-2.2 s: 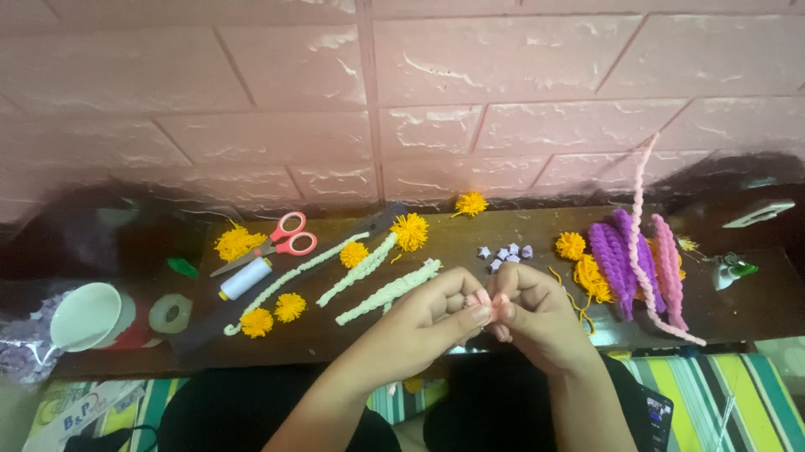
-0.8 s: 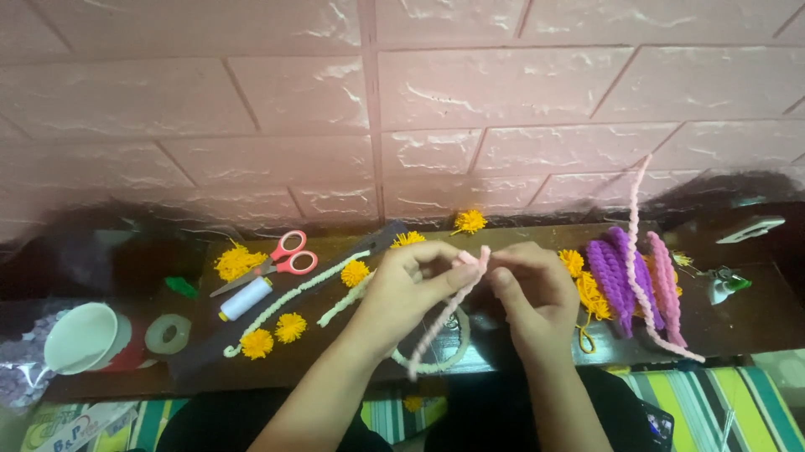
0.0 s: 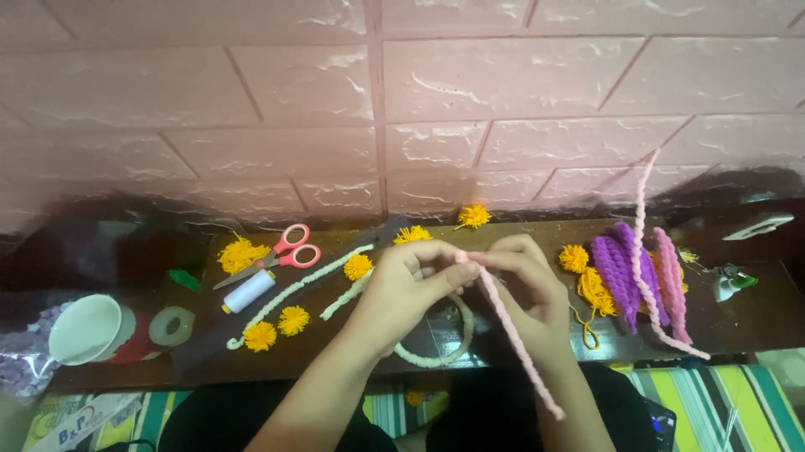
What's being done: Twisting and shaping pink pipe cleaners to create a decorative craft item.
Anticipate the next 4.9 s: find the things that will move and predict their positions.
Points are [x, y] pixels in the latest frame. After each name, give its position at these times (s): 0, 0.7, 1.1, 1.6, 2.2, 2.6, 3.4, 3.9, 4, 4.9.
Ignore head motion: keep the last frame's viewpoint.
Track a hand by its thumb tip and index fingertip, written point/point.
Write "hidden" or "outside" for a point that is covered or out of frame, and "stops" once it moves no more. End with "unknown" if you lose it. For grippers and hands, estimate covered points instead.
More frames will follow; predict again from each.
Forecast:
pink twisted pipe cleaner: [487, 282] [520, 274] [520, 264] [514, 261] [502, 252] [475, 244] [466, 269] [478, 316] [472, 307] [490, 253]
left hand: [478, 266]/[482, 264] [471, 264]/[474, 257] [475, 269]/[479, 265] [473, 275]/[476, 275] [476, 278]/[481, 279] [450, 262]/[457, 262] [464, 267]/[467, 275] [462, 284]/[463, 288] [461, 273]/[460, 279] [470, 277]/[468, 280]
right hand: [477, 278]/[472, 257] [484, 275]/[483, 274] [486, 273]/[482, 276] [488, 273]/[485, 273] [484, 276]/[509, 247] [465, 265]/[467, 258] [477, 277]/[483, 285] [481, 302]/[471, 315] [481, 299]/[478, 286] [479, 286]/[474, 289]

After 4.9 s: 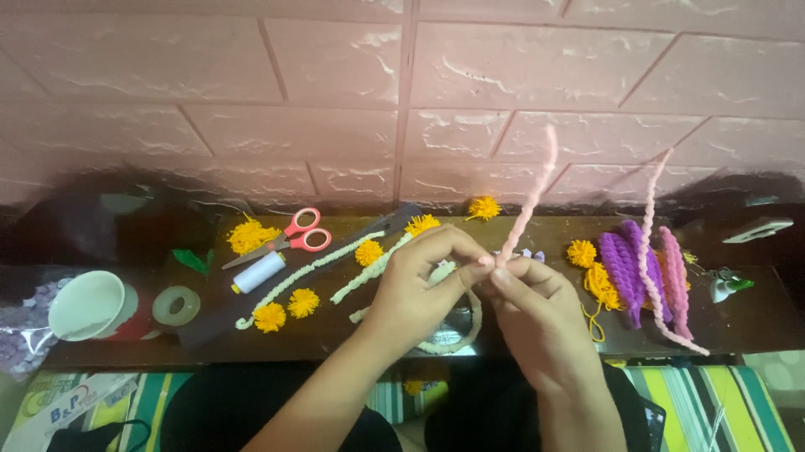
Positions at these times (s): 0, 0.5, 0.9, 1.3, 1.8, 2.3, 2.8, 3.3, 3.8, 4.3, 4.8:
pink twisted pipe cleaner: [511, 242] [500, 264] [517, 278] [505, 285] [497, 296] [495, 289] [488, 284] [488, 264] [490, 283] [499, 263] [507, 279]
left hand: [492, 265]/[488, 268] [490, 299]/[492, 295] [500, 301]/[497, 308] [495, 304]/[491, 315] [496, 305]/[495, 312] [494, 289]/[499, 285] [493, 272]/[489, 277] [492, 263]/[491, 270] [494, 262]/[492, 275] [494, 266]/[497, 261] [497, 279]/[502, 273]
right hand: [497, 275]/[491, 278] [488, 302]/[488, 293] [516, 290]/[530, 266] [515, 310]/[502, 287] [505, 302]/[510, 296] [498, 287]/[498, 279] [492, 295]/[493, 269] [487, 281]/[482, 282] [488, 275]/[479, 289] [505, 275]/[491, 275] [519, 275]/[511, 267]

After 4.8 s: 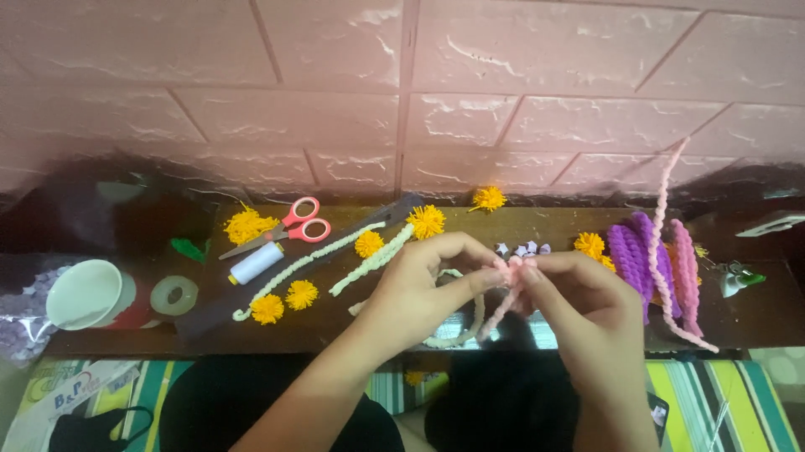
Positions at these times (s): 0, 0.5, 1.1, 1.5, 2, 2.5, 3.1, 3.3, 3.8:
pink twisted pipe cleaner: [512, 276] [509, 266] [510, 276] [516, 286] [522, 293] [522, 295] [527, 300] [527, 301] [531, 294]
left hand: [501, 276]/[507, 270] [504, 264]/[500, 259] [512, 283]/[513, 280] [517, 291]/[515, 287] [517, 302]/[518, 297] [517, 296]/[516, 295] [520, 306]/[525, 294] [522, 306]/[531, 293] [524, 300]/[516, 289]
right hand: [524, 271]/[516, 263] [527, 269]/[520, 273] [521, 280]/[520, 254] [525, 297]/[524, 276] [527, 306]/[541, 279] [519, 312]/[524, 297] [525, 312]/[531, 303] [523, 315]/[539, 309] [531, 310]/[532, 303]

